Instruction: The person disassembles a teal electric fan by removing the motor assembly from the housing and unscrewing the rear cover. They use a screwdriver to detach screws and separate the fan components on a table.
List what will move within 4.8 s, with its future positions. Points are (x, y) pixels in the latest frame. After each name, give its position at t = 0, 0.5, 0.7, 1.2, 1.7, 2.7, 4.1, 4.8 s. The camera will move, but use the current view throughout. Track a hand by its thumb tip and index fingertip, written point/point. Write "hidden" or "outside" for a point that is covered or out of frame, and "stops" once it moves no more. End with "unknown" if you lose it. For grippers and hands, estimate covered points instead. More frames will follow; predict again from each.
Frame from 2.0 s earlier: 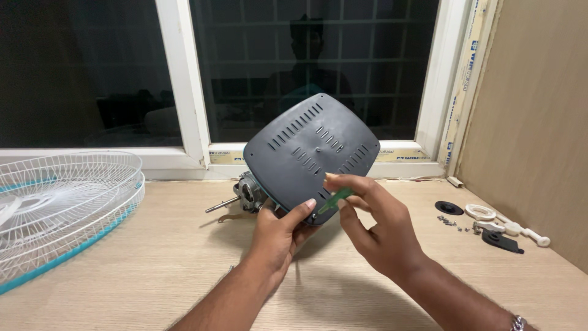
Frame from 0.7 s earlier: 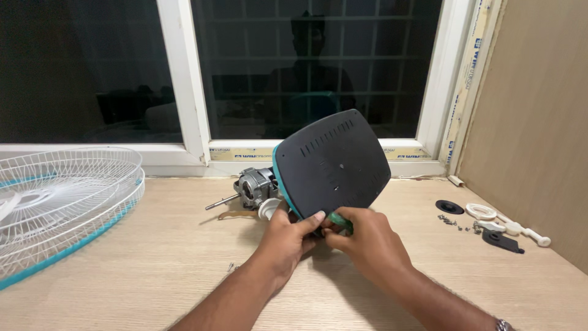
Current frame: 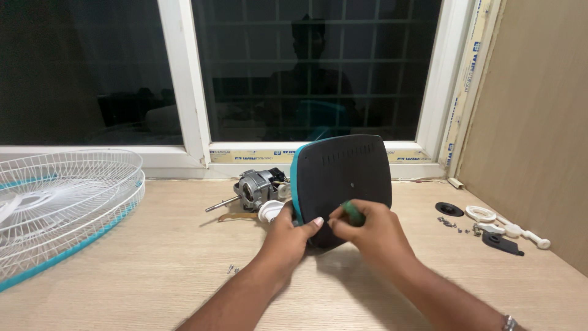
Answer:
black vented base cover: (344, 187) (343, 188) (343, 188) (343, 188) (343, 188) (343, 193) (350, 203) (351, 201)
green-handled screwdriver: (350, 214) (354, 226) (345, 229) (343, 222) (343, 225) (435, 201) (375, 121) (382, 123)
small silver screw: hidden (322, 207) (317, 210) (231, 240) (226, 271) hidden hidden hidden
left hand: (320, 219)/(310, 201) (318, 214)/(317, 194) (314, 215)/(319, 206) (234, 245)/(231, 244) (218, 265)/(230, 247) (300, 217)/(280, 165) (353, 188)/(322, 143) (355, 190)/(349, 144)
right hand: (333, 225)/(335, 223) (330, 205)/(330, 209) (321, 205)/(321, 211) (316, 221)/(319, 232) (320, 229)/(324, 238) (446, 177)/(440, 177) (373, 92)/(364, 94) (380, 97)/(374, 93)

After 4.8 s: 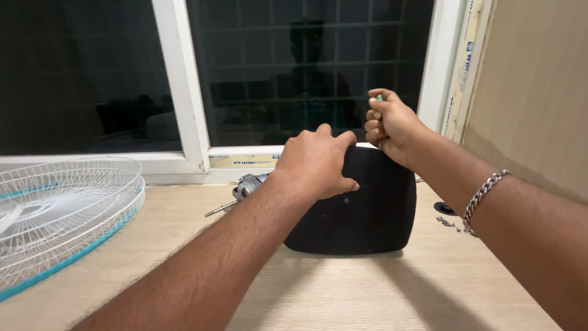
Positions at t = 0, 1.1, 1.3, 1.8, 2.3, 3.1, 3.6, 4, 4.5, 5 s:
black vented base cover: (349, 201) (348, 206) (346, 206) (345, 206) (348, 205) (356, 287) (335, 282) stops
green-handled screwdriver: (379, 123) (381, 121) (383, 120) (380, 115) (423, 110) (397, 239) (437, 255) (435, 261) stops
left hand: (353, 190)/(346, 144) (352, 199)/(335, 142) (349, 188)/(335, 135) (349, 203)/(336, 138) (340, 187)/(342, 150) outside/(348, 306) (312, 298)/(303, 267) (238, 279)/(226, 261) (232, 272)/(232, 264) (225, 268)/(231, 262)
right hand: (376, 97)/(370, 93) (381, 98)/(380, 91) (387, 94)/(384, 92) (380, 89)/(381, 83) (418, 64)/(415, 85) (374, 244)/(374, 240) (411, 243)/(409, 228) (368, 224)/(378, 216) (266, 252)/(277, 251) (249, 261)/(255, 262)

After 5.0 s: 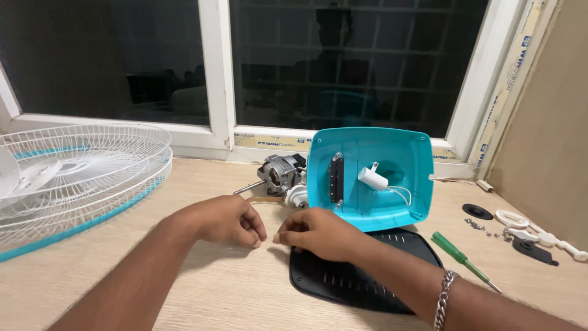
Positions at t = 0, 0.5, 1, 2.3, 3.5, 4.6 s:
black vented base cover: (361, 274) (361, 274) (361, 274) (361, 274) (326, 268) (177, 262)
bunch of small silver screws: (261, 242) (265, 229) (362, 235) (412, 240) (384, 252) (201, 289)
left hand: (253, 244)/(258, 240) (262, 234)/(265, 229) (357, 231)/(364, 221) (325, 222)/(310, 210) (271, 231)/(275, 219) (203, 205)/(214, 203)
right hand: (278, 240)/(283, 242) (299, 215)/(291, 221) (350, 216)/(338, 215) (408, 243)/(410, 240) (422, 200)/(426, 216) (421, 210)/(425, 218)

